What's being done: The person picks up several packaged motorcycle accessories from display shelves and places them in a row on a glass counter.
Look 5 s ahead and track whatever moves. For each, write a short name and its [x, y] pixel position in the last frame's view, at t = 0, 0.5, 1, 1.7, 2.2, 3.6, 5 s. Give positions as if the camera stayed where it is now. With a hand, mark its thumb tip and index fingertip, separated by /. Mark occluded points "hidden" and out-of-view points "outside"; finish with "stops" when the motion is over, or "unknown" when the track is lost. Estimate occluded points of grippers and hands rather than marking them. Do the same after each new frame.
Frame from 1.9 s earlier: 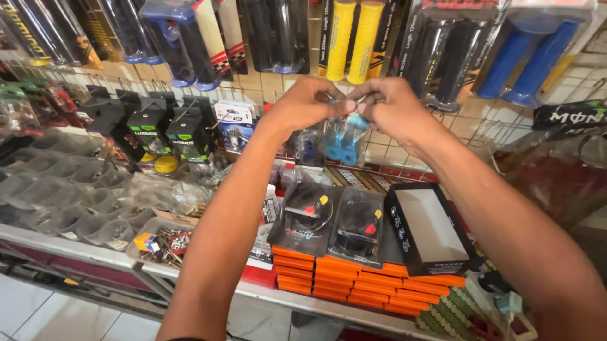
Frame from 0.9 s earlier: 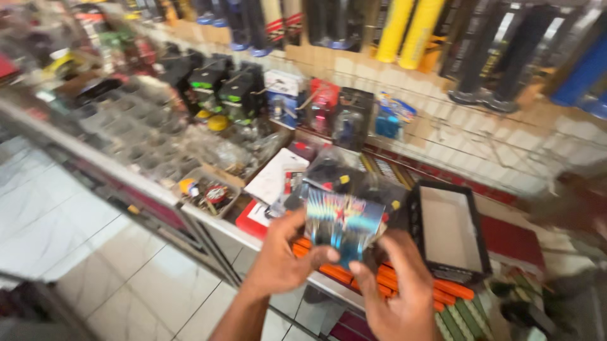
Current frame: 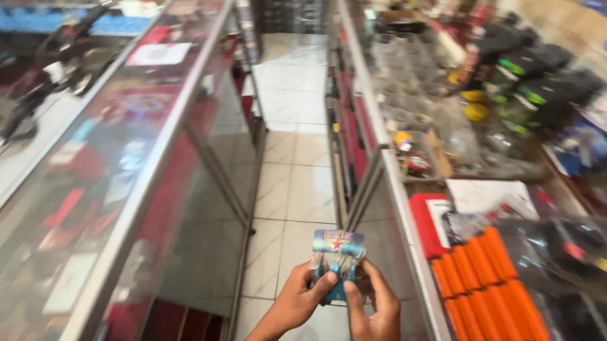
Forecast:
blue parts packet with red star header: [336, 264] [250, 240] [126, 252] outside outside outside outside
left hand: [334, 274]/[339, 274] [255, 251]/[263, 250] [147, 256]/[159, 256] [15, 308]/[25, 310] outside outside outside
right hand: [349, 283]/[358, 256] [273, 257]/[284, 233] [167, 256]/[172, 239] [39, 305]/[28, 290] [15, 300]/[4, 286] outside [6, 317]/outside

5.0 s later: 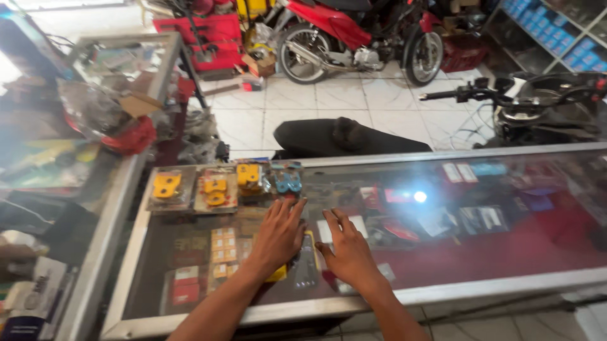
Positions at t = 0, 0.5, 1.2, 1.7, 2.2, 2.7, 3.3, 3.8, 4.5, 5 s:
left hand: [304, 226]/[303, 198] [351, 272]/[355, 240] outside outside unknown
right hand: [318, 246]/[326, 212] [348, 286]/[360, 253] outside outside unknown

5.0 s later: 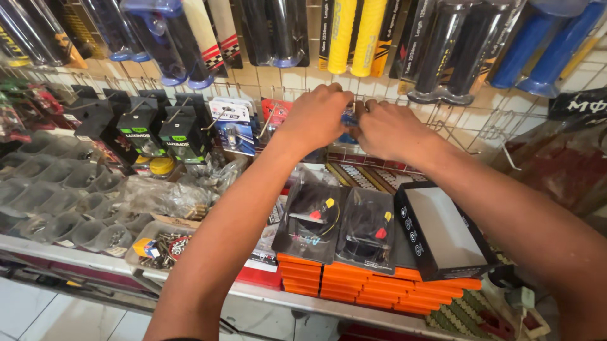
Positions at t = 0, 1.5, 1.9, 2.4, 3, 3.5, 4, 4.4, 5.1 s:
blue parts packet with SPEED header: [348, 127] [341, 136] [343, 137] [348, 138] [343, 136] [345, 138] [348, 140] [347, 138] [348, 143]
left hand: [344, 127]/[347, 102] [339, 120]/[340, 108] [342, 108]/[344, 105] [340, 115]/[343, 108] [339, 122]/[340, 107] [339, 115]/[344, 111] [338, 116]/[343, 115] [342, 124]/[352, 113] [340, 121]/[350, 111]
right hand: [354, 131]/[366, 109] [350, 132]/[364, 135] [360, 138]/[364, 135] [370, 136]/[362, 113] [353, 127]/[359, 125] [351, 130]/[353, 128] [356, 129]/[359, 131] [356, 129]/[357, 127] [349, 119]/[348, 105]

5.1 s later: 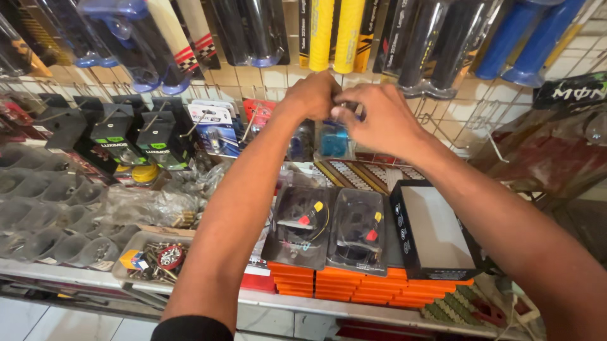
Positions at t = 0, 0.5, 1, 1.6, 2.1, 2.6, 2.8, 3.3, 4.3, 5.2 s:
blue parts packet with SPEED header: [335, 138] [337, 134] [336, 129] [331, 124] [332, 125] [335, 115] [339, 112] [323, 157] outside outside
left hand: [329, 114]/[338, 102] [327, 104]/[338, 101] [330, 103]/[337, 100] [329, 88]/[337, 97] [345, 94]/[347, 92] [351, 78]/[345, 81] [348, 72]/[348, 77] [321, 182]/[316, 140] outside outside
right hand: [336, 112]/[334, 97] [349, 107]/[343, 99] [347, 119]/[352, 90] [348, 107]/[346, 112] [350, 103]/[347, 108] [357, 91]/[351, 96] [361, 88]/[356, 94] [344, 169]/[341, 149] outside outside

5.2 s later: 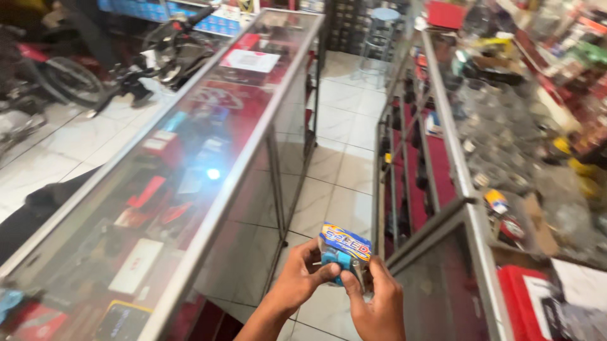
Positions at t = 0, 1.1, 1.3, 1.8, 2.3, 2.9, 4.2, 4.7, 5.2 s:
blue parts packet with SPEED header: [343, 256] [181, 260] [176, 261] [155, 291] [94, 327] [36, 326] outside stops
left hand: [341, 268]/[342, 247] [183, 269]/[167, 261] [181, 271]/[162, 261] [175, 301]/[111, 300] [114, 338]/[56, 334] outside outside outside outside
right hand: [344, 271]/[357, 262] [188, 268]/[191, 261] [185, 269]/[188, 262] [170, 293]/[154, 250] [116, 340]/[66, 305] outside/[5, 316] [3, 322]/outside [4, 325]/outside [7, 327]/outside

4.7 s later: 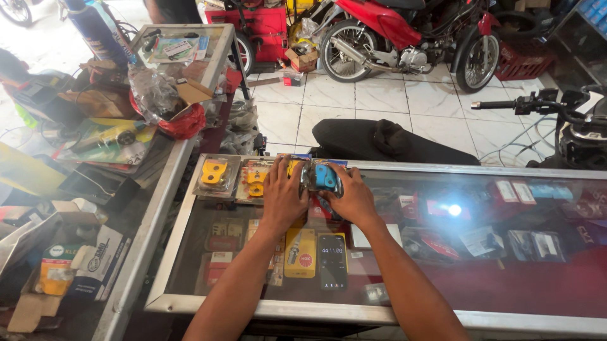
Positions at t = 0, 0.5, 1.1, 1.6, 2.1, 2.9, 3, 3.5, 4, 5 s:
left hand: [305, 190]/[300, 161] [305, 191]/[300, 162] [304, 191]/[301, 163] [333, 222]/[341, 192] [364, 255]/[379, 226] outside outside outside outside unknown
right hand: [320, 195]/[331, 163] [320, 196]/[330, 163] [325, 201]/[339, 161] [344, 229]/[354, 192] [383, 281]/[399, 248] outside outside outside outside unknown

